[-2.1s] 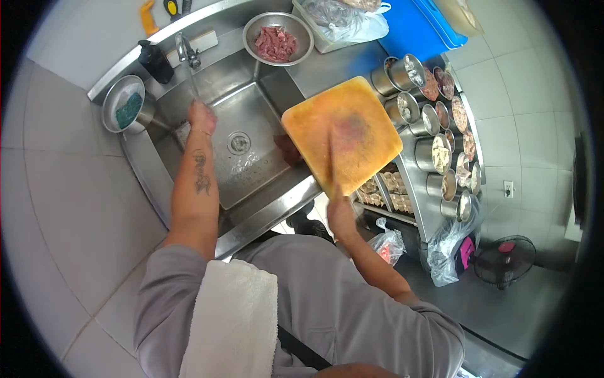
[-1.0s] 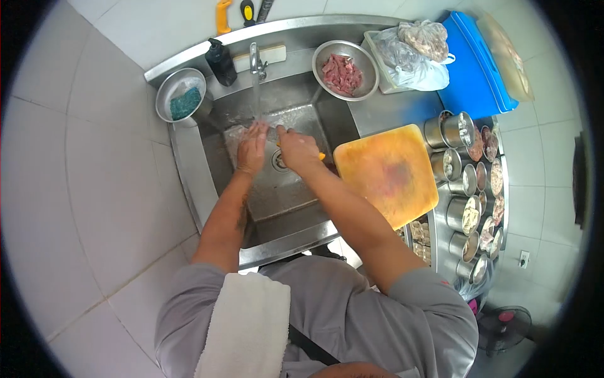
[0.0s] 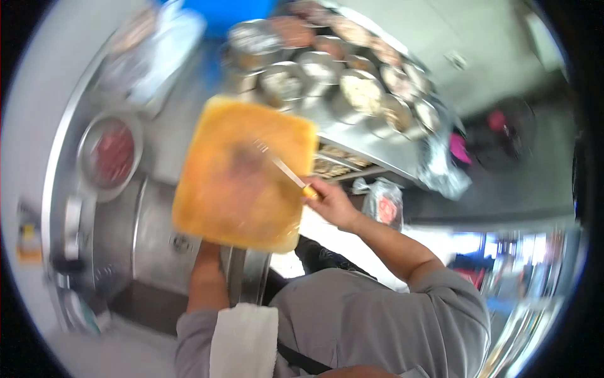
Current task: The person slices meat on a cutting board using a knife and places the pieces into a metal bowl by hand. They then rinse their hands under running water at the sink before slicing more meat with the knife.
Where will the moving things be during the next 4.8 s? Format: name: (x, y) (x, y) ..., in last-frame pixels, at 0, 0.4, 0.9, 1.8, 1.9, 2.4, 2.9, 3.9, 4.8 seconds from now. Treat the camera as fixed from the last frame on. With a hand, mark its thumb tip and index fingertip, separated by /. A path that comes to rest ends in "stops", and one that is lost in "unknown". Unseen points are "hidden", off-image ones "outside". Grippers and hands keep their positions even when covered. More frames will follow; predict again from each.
yellow-handled kitchen knife: (288, 173) (369, 190) (406, 252) (315, 141) (311, 151) (269, 162) (246, 169) (221, 171) (262, 175)
piece of raw red meat: hidden hidden hidden (164, 240) (179, 208) (236, 166) (228, 171) (222, 170) (237, 193)
left hand: (235, 202)/(226, 191) (302, 177)/(297, 171) (314, 186)/(310, 187) (146, 228)/(150, 222) (159, 196)/(164, 193) (224, 167)/(225, 176) (228, 188)/(219, 179) (223, 192)/(214, 184) (242, 199)/(236, 188)
right hand: (303, 199)/(297, 179) (372, 218)/(373, 201) (400, 263)/(405, 253) (337, 174)/(329, 167) (323, 172)/(316, 164) (299, 173)/(277, 150) (298, 185)/(266, 164) (269, 184)/(236, 171) (315, 182)/(283, 171)

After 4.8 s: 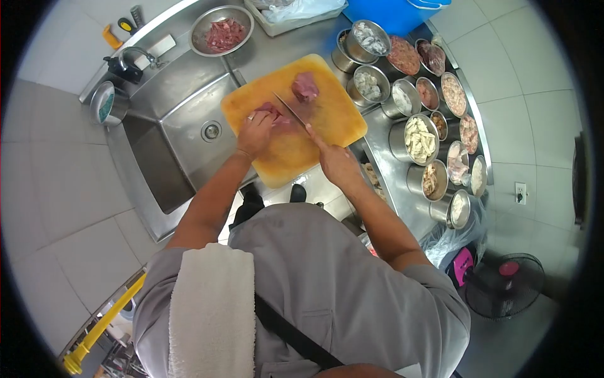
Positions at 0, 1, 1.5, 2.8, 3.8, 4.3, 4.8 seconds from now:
yellow-handled kitchen knife: (296, 116) (277, 113) (304, 109) (270, 110) (283, 125) (266, 114) (295, 105)
right hand: (325, 155)/(311, 126) (302, 149)/(287, 120) (321, 141)/(312, 111) (292, 138)/(275, 114) (321, 159)/(300, 129) (297, 146)/(278, 119) (316, 134)/(304, 107)

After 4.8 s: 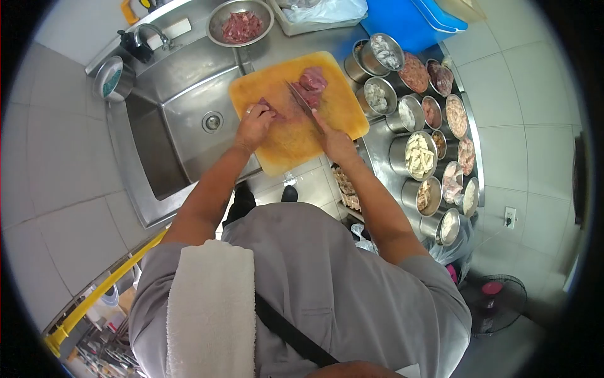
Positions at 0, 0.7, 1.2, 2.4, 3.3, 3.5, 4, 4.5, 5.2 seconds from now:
yellow-handled kitchen knife: (305, 107) (276, 116) (301, 114) (286, 125) (294, 122) (293, 127) (298, 129) (268, 113) (274, 121)
right hand: (322, 138)/(313, 110) (303, 154)/(287, 123) (318, 142)/(308, 115) (315, 157)/(301, 130) (321, 156)/(309, 128) (320, 158)/(306, 131) (325, 161)/(314, 135) (296, 142)/(281, 119) (304, 152)/(286, 127)

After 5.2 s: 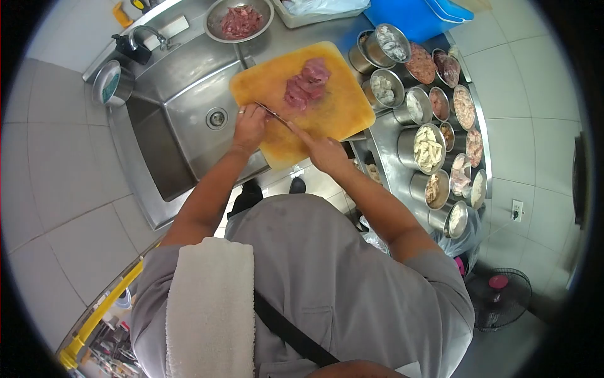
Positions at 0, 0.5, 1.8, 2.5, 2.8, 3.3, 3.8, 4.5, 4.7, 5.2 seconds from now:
yellow-handled kitchen knife: (279, 118) (318, 124) (348, 150) (329, 140) (307, 149) (332, 129) (303, 142) (322, 126) (328, 132) (320, 157)
piece of raw red meat: (266, 112) (314, 79) stops
left hand: (263, 117)/(266, 113) (268, 117)/(269, 115) (292, 122)/(287, 117) (295, 127)/(292, 128) (262, 126)/(261, 125) (274, 134)/(273, 130) (274, 136)/(273, 134) (281, 138)/(280, 128) (283, 130)/(284, 120) (268, 123)/(271, 117)
right hand: (312, 149)/(292, 124) (335, 154)/(330, 126) (346, 181)/(357, 157) (334, 175)/(341, 148) (327, 180)/(321, 153) (352, 162)/(343, 135) (341, 166)/(317, 145) (340, 154)/(334, 126) (342, 165)/(339, 138) (345, 187)/(336, 162)

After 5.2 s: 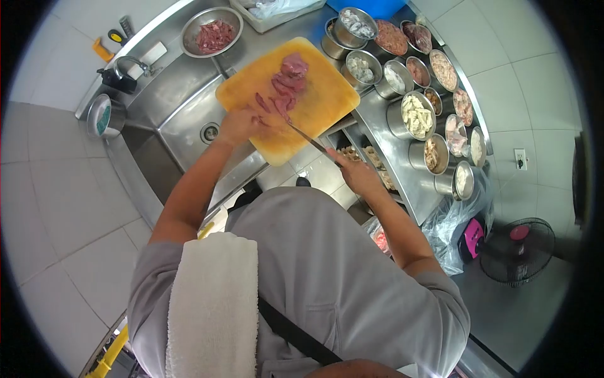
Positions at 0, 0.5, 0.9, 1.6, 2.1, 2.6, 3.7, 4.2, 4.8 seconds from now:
yellow-handled kitchen knife: (313, 144) (303, 126) (318, 128) (332, 130) (325, 141) (297, 142) (252, 57) (328, 137) (357, 166)
left hand: (258, 122)/(260, 116) (255, 112)/(249, 104) (286, 114)/(278, 102) (280, 119)/(276, 114) (218, 37)/(218, 29) (258, 118)/(263, 110) (214, 26)/(207, 21) (253, 106)/(256, 103) (278, 88)/(271, 88)
right hand: (344, 168)/(329, 146) (317, 162)/(311, 131) (331, 163)/(329, 134) (339, 165)/(342, 136) (331, 175)/(336, 148) (321, 172)/(313, 145) (259, 74)/(254, 48) (333, 171)/(339, 142) (348, 198)/(364, 175)

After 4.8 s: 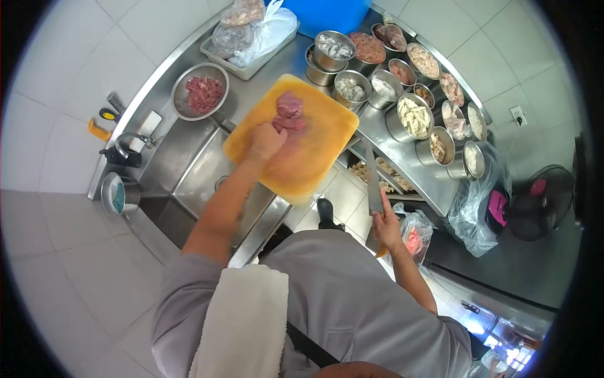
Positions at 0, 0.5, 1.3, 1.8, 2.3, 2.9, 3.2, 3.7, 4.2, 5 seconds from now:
yellow-handled kitchen knife: (374, 184) (371, 154) (311, 162) (306, 169) (316, 161) (289, 160) (313, 170) (334, 139) (354, 148) (367, 149)
left hand: (280, 132)/(273, 133) (291, 149)/(288, 142) (289, 167)/(286, 160) (285, 166)/(287, 158) (283, 166)/(283, 163) (284, 166)/(284, 163) (283, 165)/(283, 163) (288, 167)/(291, 160) (294, 165)/(298, 153) (248, 98)/(245, 90)
right hand: (374, 216)/(382, 191) (381, 181)/(379, 156) (347, 182)/(325, 161) (343, 195)/(318, 171) (342, 183)/(325, 161) (328, 178)/(304, 163) (344, 184)/(322, 166) (356, 167)/(346, 138) (368, 175)/(364, 147) (373, 179)/(376, 152)

